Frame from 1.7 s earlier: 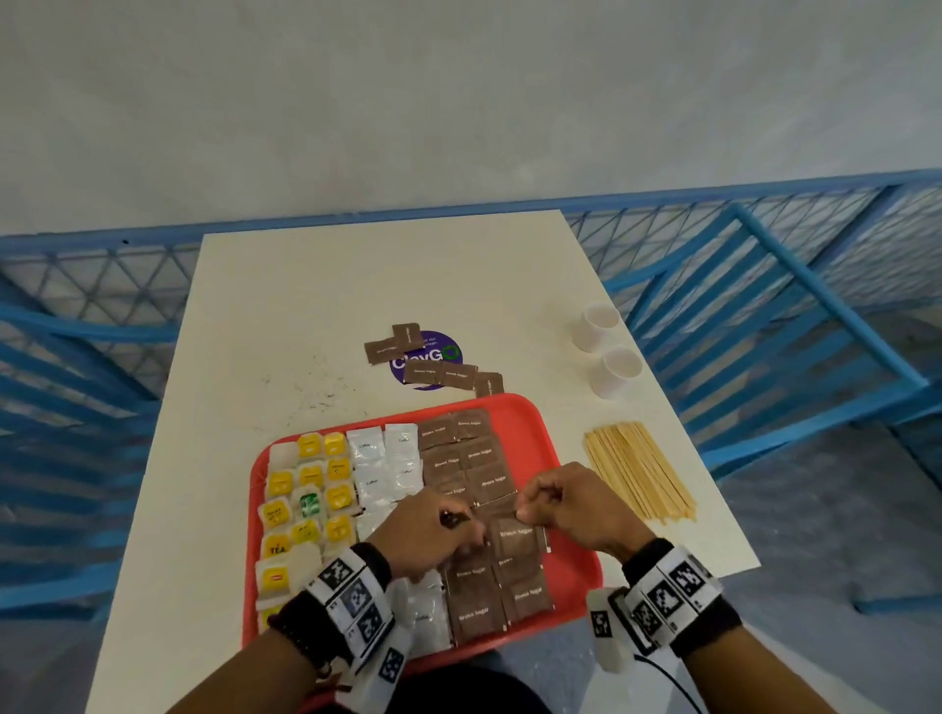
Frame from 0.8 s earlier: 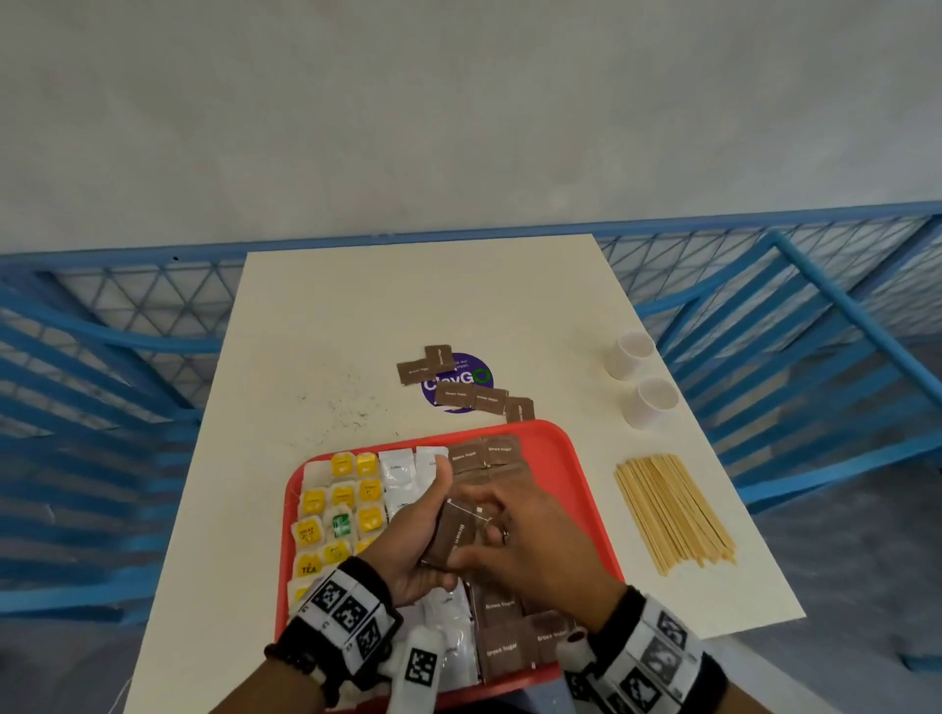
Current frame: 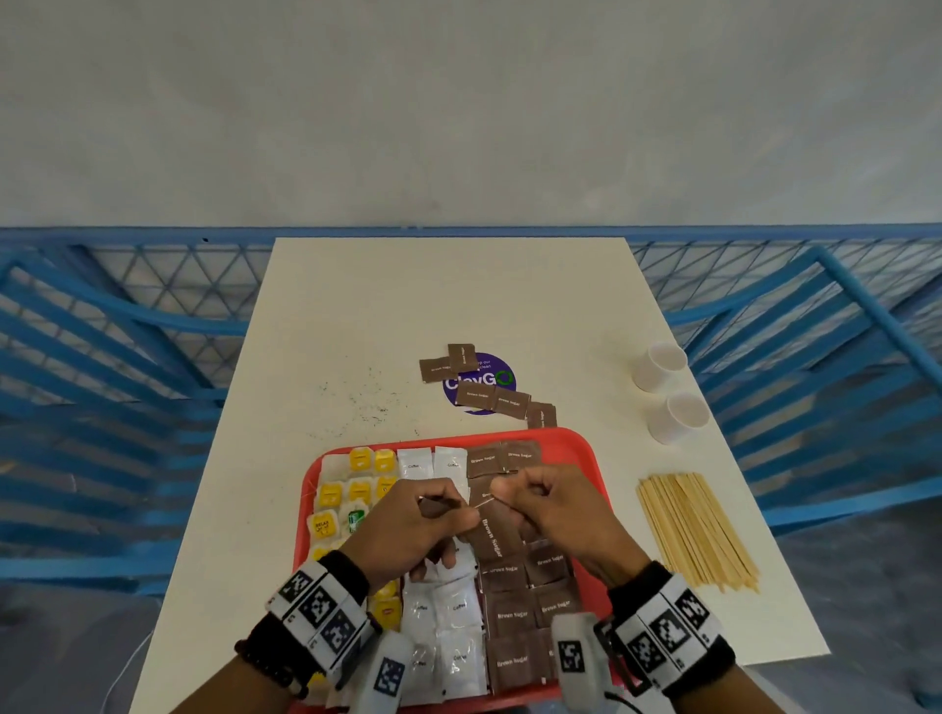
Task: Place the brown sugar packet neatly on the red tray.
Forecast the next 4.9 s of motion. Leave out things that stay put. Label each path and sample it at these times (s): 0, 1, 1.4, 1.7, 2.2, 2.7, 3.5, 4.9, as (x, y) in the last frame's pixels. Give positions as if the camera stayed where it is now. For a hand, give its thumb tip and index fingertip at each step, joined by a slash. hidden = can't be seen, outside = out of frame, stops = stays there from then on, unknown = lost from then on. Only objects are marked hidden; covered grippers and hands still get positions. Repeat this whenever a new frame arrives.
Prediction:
stack of brown sugar packets: (434, 508) (405, 550) (425, 523) (472, 533) (468, 510) (452, 492) (434, 528) (437, 483)
brown sugar packet: (493, 529) (488, 456) stops
brown sugar packet: hidden hidden hidden hidden (501, 490) (507, 489) (523, 451) (522, 453)
left hand: (477, 512)/(465, 526) (418, 496)/(429, 519) (427, 482)/(454, 477) (481, 476)/(508, 486) (484, 467)/(485, 480) (495, 485)/(478, 502) (450, 487)/(463, 496) (482, 473)/(472, 497)
right hand: (492, 484)/(503, 511) (500, 451)/(504, 461) (456, 470)/(470, 492) (490, 499)/(492, 512) (530, 479)/(525, 486) (527, 480)/(519, 493) (533, 446)/(534, 459) (502, 485)/(506, 499)

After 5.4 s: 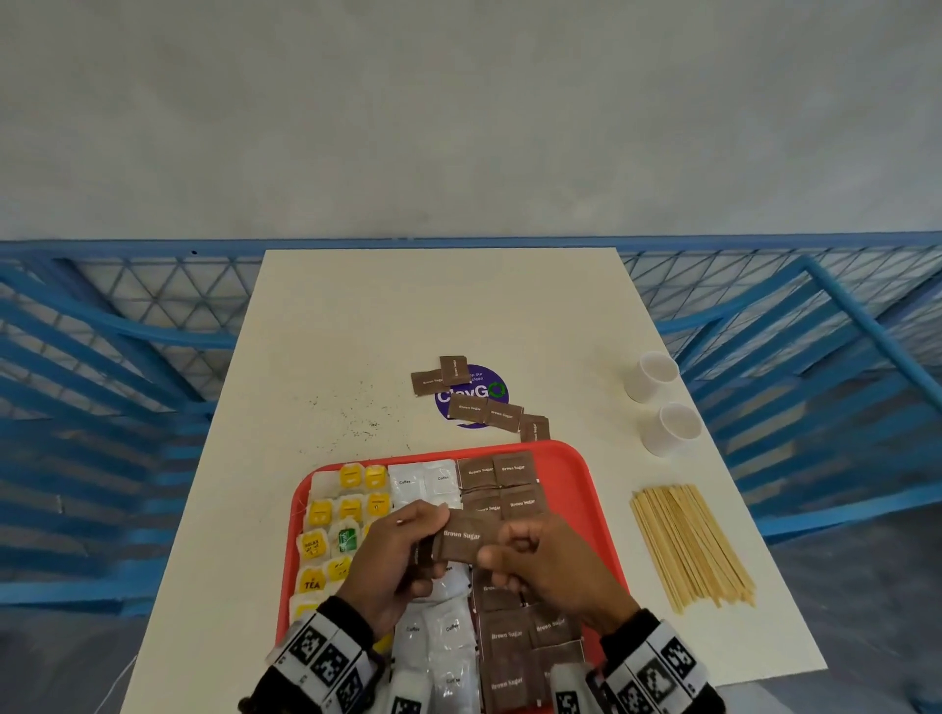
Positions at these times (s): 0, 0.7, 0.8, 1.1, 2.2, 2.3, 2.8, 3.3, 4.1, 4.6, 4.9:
stack of brown sugar packets: (425, 549) (382, 561) (385, 556) (429, 533) (442, 536) (443, 538) (419, 534) (471, 542) (497, 553) (489, 550) (489, 550)
brown sugar packet: (467, 536) (483, 508) (482, 508) hidden hidden hidden (480, 507) stops
brown sugar packet: hidden hidden hidden hidden (504, 526) (514, 514) (522, 500) stops
left hand: (450, 509)/(444, 529) (392, 510)/(415, 523) (395, 515)/(421, 518) (454, 542)/(468, 512) (478, 529)/(479, 550) (481, 530)/(481, 551) (409, 497)/(447, 503) (461, 537)/(452, 559) (456, 544)/(453, 573) (432, 497)/(393, 525) (429, 431)/(414, 442)
right hand: (476, 556)/(491, 570) (495, 502)/(504, 515) (494, 496)/(511, 507) (444, 517)/(456, 532) (511, 527)/(516, 542) (528, 512)/(524, 525) (537, 478)/(553, 494) (488, 528)/(497, 559) (515, 553)/(517, 572) (525, 472)/(542, 491) (517, 436)/(540, 426)

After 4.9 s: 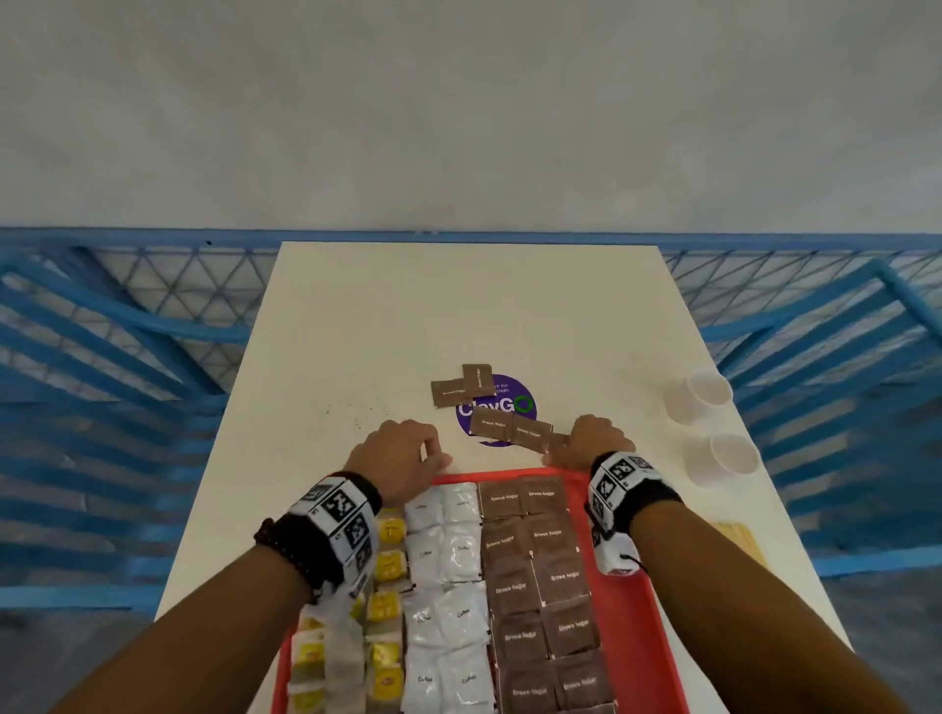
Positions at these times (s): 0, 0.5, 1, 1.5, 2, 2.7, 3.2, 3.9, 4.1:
brown sugar packet: (450, 392) (450, 392) (450, 392) (438, 387) (498, 393) (427, 405) (449, 411) hidden hidden
brown sugar packet: (478, 380) (478, 380) (478, 380) (460, 372) (504, 379) (425, 393) (455, 394) hidden hidden
brown sugar packet: (490, 424) (494, 423) (491, 433) (475, 448) (432, 381) (349, 376) (403, 417) (511, 504) (506, 502)
brown sugar packet: (558, 448) (547, 440) (526, 445) hidden hidden hidden hidden hidden hidden
left hand: (448, 453)/(432, 465) (489, 414)/(494, 404) (485, 438)/(477, 402) (469, 430)/(459, 425) (412, 369)/(419, 374) (341, 362)/(364, 359) (403, 374)/(431, 374) (525, 424)/(567, 468) (544, 470)/(558, 476)
right hand: (545, 458)/(570, 447) (551, 441)/(552, 435) (528, 445)/(527, 421) (459, 394)/(470, 379) (497, 393)/(505, 380) (424, 408)/(437, 390) (439, 414)/(440, 396) (516, 476)/(536, 459) (549, 462)/(554, 473)

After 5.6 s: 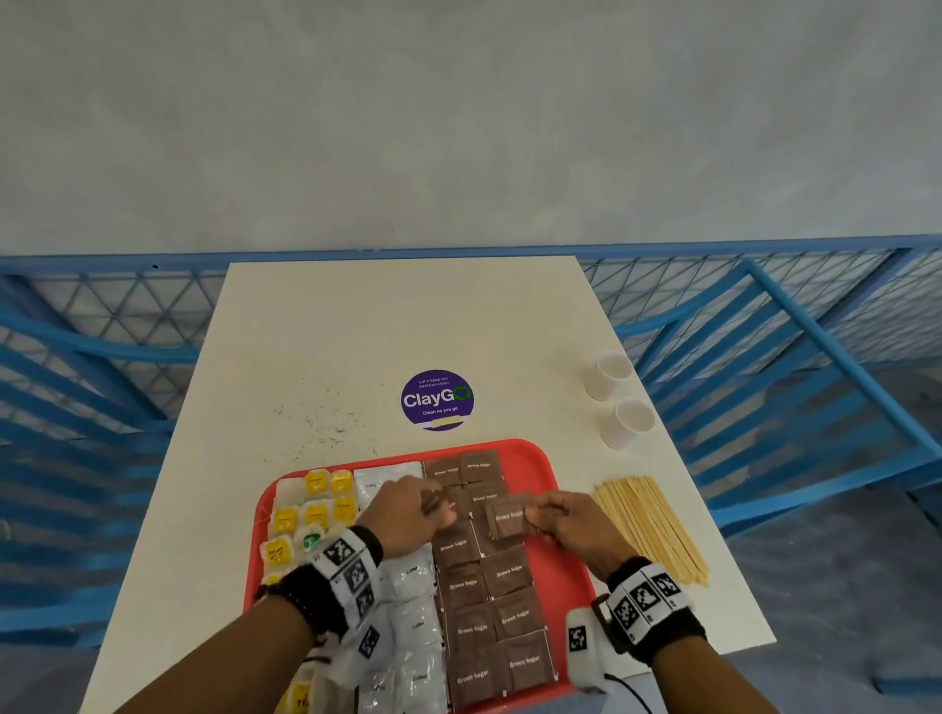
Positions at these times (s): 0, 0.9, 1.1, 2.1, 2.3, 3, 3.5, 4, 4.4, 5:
brown sugar packet: (434, 502) (442, 503) (452, 512) (439, 537) (435, 533) (424, 465) (411, 487) (391, 567) (407, 563) (437, 554)
brown sugar packet: (509, 517) (496, 530) stops
brown sugar packet: hidden hidden hidden (486, 514) (480, 496) (476, 480) (471, 474) (466, 582) stops
left hand: (454, 513)/(441, 519) (472, 533)/(463, 526) (489, 542)/(486, 543) (474, 494)/(476, 544) (463, 486)/(468, 535) (468, 469)/(455, 484) (454, 478)/(443, 495) (425, 573)/(417, 590) (444, 604)/(449, 589) (433, 451)/(497, 526)
right hand: (528, 511)/(529, 521) (515, 510)/(528, 521) (466, 507)/(468, 502) (476, 478)/(471, 491) (501, 455)/(497, 474) (499, 432)/(504, 467) (477, 496)/(485, 497) (478, 575)/(488, 580) (482, 580)/(501, 566) (436, 526)/(443, 515)

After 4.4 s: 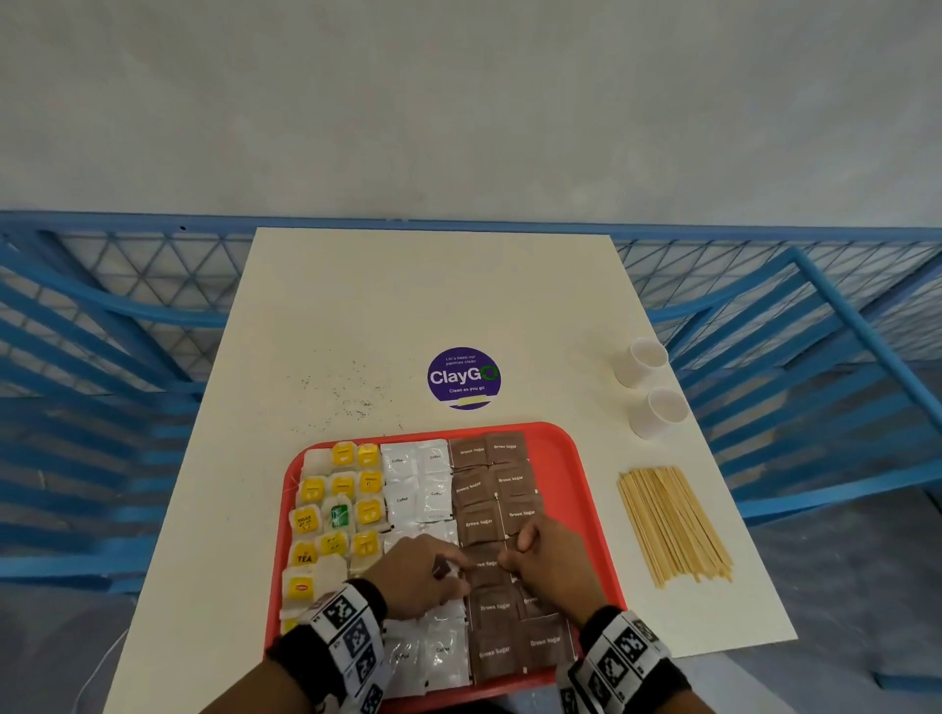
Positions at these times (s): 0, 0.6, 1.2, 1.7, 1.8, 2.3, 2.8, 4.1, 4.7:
brown sugar packet: (437, 541) (470, 536) (476, 504) (465, 497) (464, 494) (478, 506) hidden (486, 492) (441, 464)
brown sugar packet: hidden hidden (518, 486) (517, 469) (517, 465) (533, 494) (534, 552) hidden hidden
left hand: (470, 582)/(473, 567) (470, 433)/(532, 513) (510, 470)/(505, 495) (500, 449)/(495, 493) (499, 447)/(496, 491) (525, 462)/(515, 504) (495, 587)/(497, 558) (498, 438)/(525, 472) (477, 459)/(471, 480)
right hand: (507, 561)/(526, 549) (469, 508)/(476, 497) (528, 460)/(523, 472) (542, 494)/(541, 504) (556, 488)/(556, 499) (550, 487)/(548, 492) (544, 551)/(550, 560) (468, 514)/(465, 471) (518, 460)/(523, 453)

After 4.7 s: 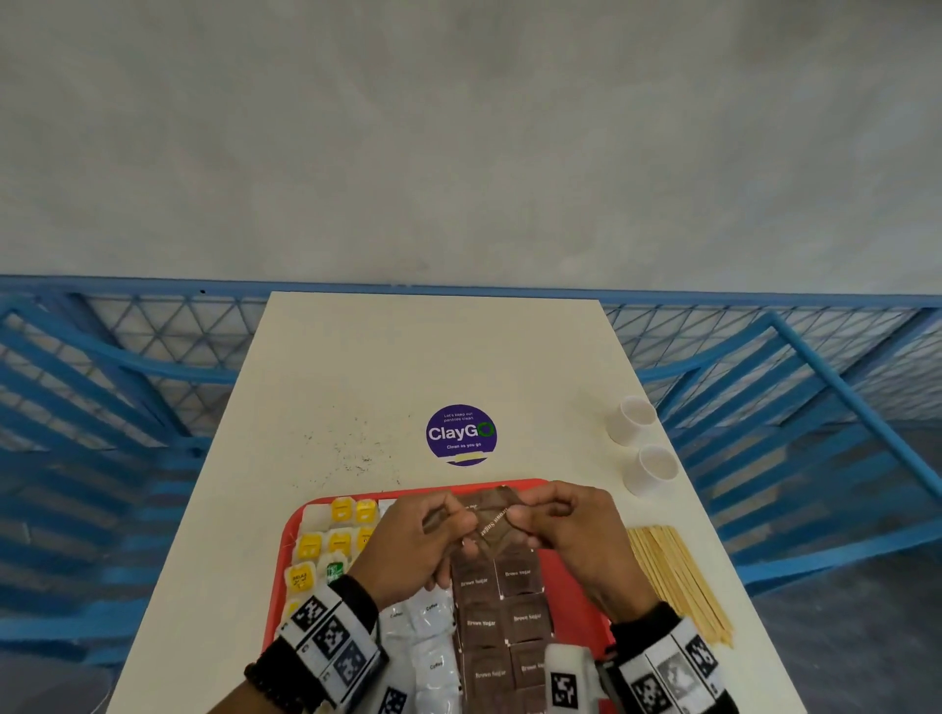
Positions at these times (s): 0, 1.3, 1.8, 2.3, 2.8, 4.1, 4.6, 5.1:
brown sugar packet: (437, 518) (427, 524) (433, 522) (442, 537) (456, 543) (456, 607) (498, 577) (521, 574)
left hand: (472, 513)/(466, 535) (472, 529)/(471, 522) (476, 506)/(476, 529) (486, 527)/(480, 545) (489, 502)/(484, 525) (465, 530)/(500, 534) (482, 550)/(476, 568) (502, 578)/(493, 592)
right hand: (511, 514)/(516, 508) (503, 509)/(514, 547) (510, 515)/(520, 561) (512, 537)/(514, 546) (529, 509)/(521, 522) (464, 592)/(464, 622) (511, 537)/(499, 558) (545, 533)/(522, 568)

